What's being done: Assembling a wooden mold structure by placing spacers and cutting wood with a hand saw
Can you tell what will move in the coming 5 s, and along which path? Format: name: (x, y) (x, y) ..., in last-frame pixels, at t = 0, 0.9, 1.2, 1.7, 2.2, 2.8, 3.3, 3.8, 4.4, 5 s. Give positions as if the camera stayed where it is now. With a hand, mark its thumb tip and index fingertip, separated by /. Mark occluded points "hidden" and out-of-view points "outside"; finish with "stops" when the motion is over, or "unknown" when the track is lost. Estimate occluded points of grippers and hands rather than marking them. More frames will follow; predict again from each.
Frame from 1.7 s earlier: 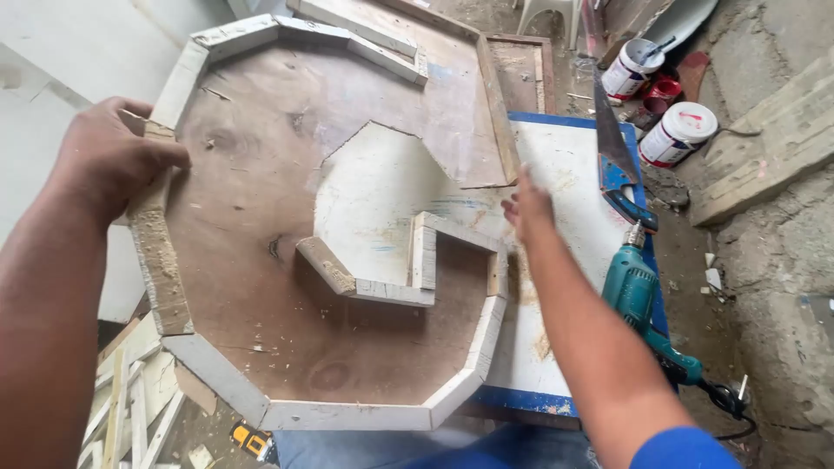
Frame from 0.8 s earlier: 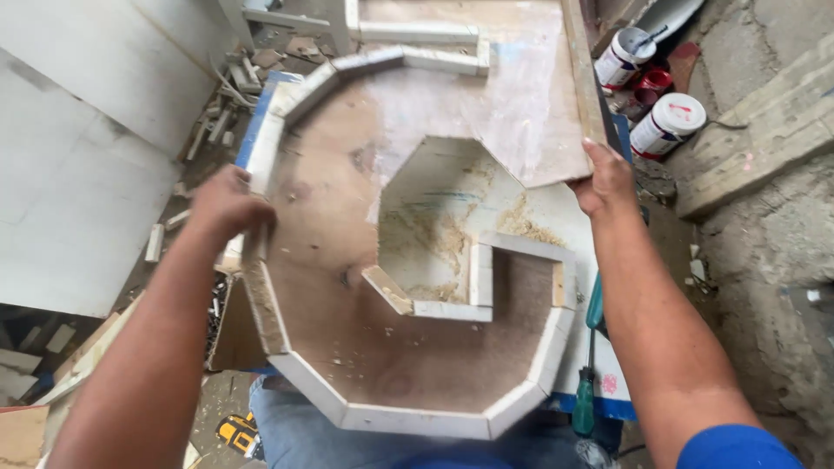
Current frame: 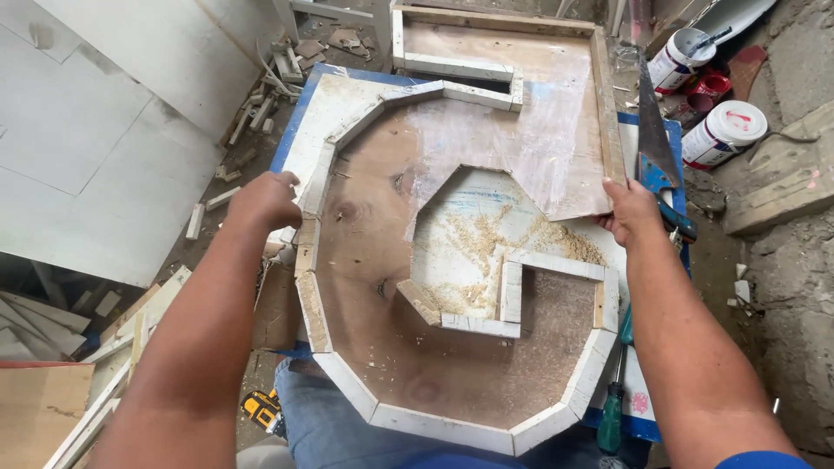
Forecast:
short white wood block: hidden hidden hidden (222, 209) (272, 192) (296, 220) (386, 234) (429, 258) (408, 237) (410, 240)
long white wood strip: hidden (300, 187) (302, 183) (276, 179) (277, 148) (308, 171) (298, 183) stops
small white wood offcut: hidden hidden hidden (272, 197) (279, 180) (307, 201) (300, 208) stops
left hand: (297, 220)/(295, 184) (300, 229)/(289, 190) (300, 216)/(280, 197) (262, 202)/(252, 207) (278, 199)/(265, 201) (304, 226)/(287, 215) (395, 223)/(395, 202) (419, 261)/(417, 235) (392, 276)/(407, 268) (407, 267)/(405, 265)
right hand: (607, 177)/(617, 174) (627, 156)/(622, 165) (617, 167)/(619, 174) (617, 172)/(617, 179) (604, 196)/(622, 192) (597, 213)/(613, 201) (570, 212)/(592, 182) (444, 262)/(453, 244) (403, 240)/(414, 212) (397, 258)/(413, 216)

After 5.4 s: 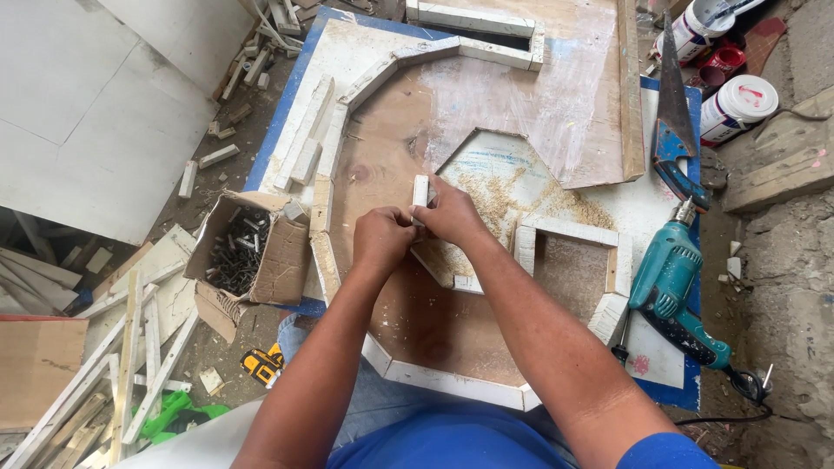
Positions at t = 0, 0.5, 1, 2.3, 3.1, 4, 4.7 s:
left hand: (416, 232)/(417, 229) (416, 229)/(418, 228) (415, 230)/(414, 229) (420, 228)/(416, 228) (423, 280)/(399, 242) (412, 248)/(417, 244) (414, 229)/(407, 223)

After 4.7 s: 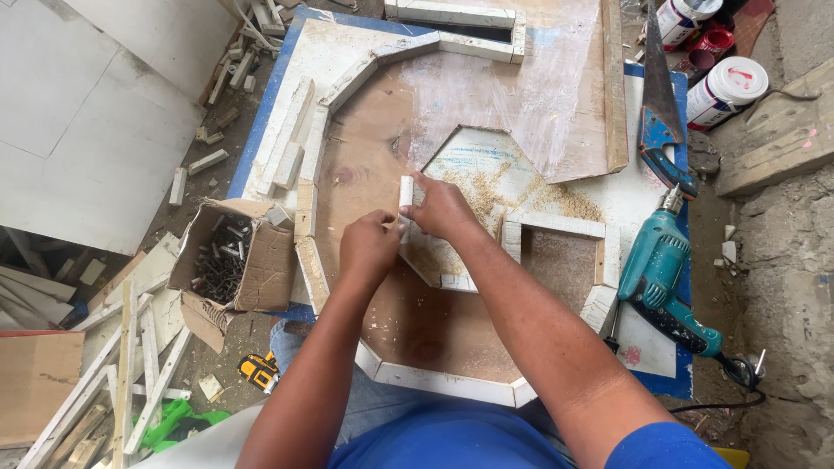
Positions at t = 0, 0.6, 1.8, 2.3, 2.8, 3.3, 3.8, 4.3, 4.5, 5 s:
left hand: (399, 228)/(392, 221) (409, 236)/(398, 228) (415, 233)/(401, 227) (419, 236)/(396, 202) (422, 235)/(408, 176) (417, 234)/(407, 176) (420, 235)/(407, 178) (410, 219)/(407, 175) (401, 219)/(408, 177) (400, 216)/(406, 176)
right hand: (401, 210)/(415, 176) (423, 243)/(417, 223) (428, 286)/(420, 249) (409, 255)/(415, 254) (406, 255)/(416, 256) (409, 262)/(415, 251) (406, 261)/(415, 255) (407, 259)/(419, 258) (407, 257)/(415, 252) (400, 251)/(415, 212)

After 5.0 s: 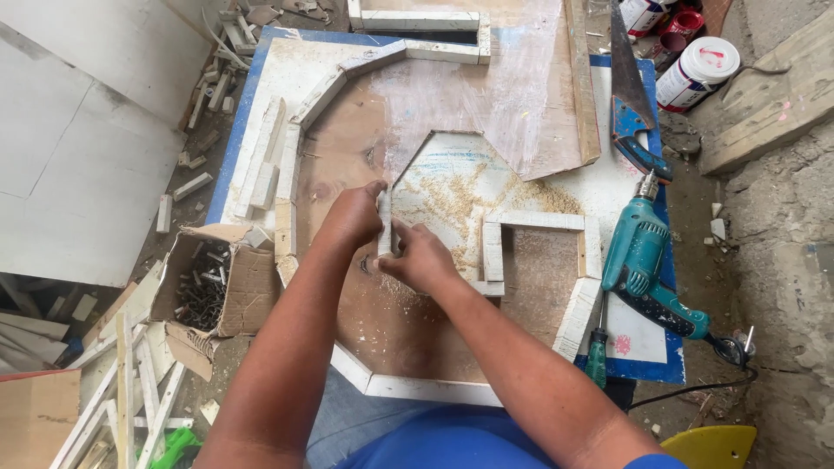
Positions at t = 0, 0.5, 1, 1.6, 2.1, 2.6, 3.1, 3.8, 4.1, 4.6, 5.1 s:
short white wood block: (384, 221) (386, 209) (384, 208) (384, 216) (385, 217) (385, 215) (385, 212) (384, 208) stops
left hand: (380, 227)/(383, 187) (391, 225)/(382, 187) (392, 225)/(372, 180) (400, 233)/(389, 188) (396, 232)/(389, 193) (401, 242)/(385, 191) (389, 223)/(374, 210) (392, 233)/(391, 222) stops
right hand: (381, 263)/(394, 223) (423, 286)/(414, 267) (429, 287)/(428, 268) (413, 285)/(414, 275) (416, 284)/(415, 274) (414, 287)/(415, 273) stops

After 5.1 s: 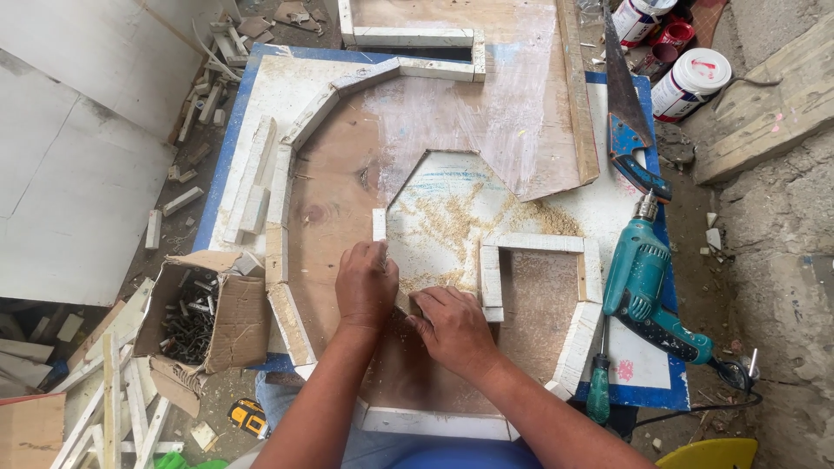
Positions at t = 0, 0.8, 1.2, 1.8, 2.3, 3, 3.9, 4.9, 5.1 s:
long white wood strip: (250, 179) (250, 179) (250, 179) (250, 179) (231, 98) (412, 146) stops
left hand: (385, 264)/(385, 254) (384, 265)/(384, 254) (383, 264)/(384, 258) (359, 261)/(355, 260) (388, 266)/(379, 263) (383, 259)/(384, 253) stops
right hand: (407, 318)/(409, 297) (407, 319)/(409, 298) (405, 286)/(404, 270) (217, 187)/(228, 177) (236, 147)/(218, 133) (400, 155)/(394, 152) (399, 162)/(396, 158) stops

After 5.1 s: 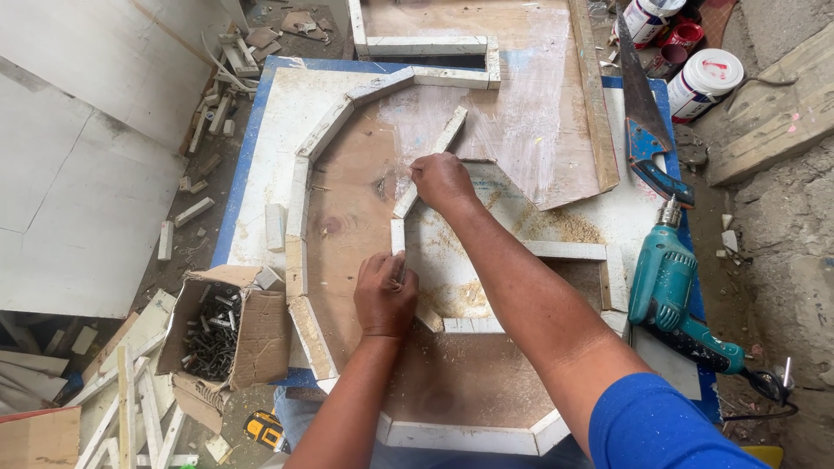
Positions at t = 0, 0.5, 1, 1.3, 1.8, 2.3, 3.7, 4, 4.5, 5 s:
right hand: (413, 172)/(410, 169) (413, 180)/(409, 172) (405, 191)/(402, 182) (400, 191)/(398, 184) (400, 193)/(398, 188) stops

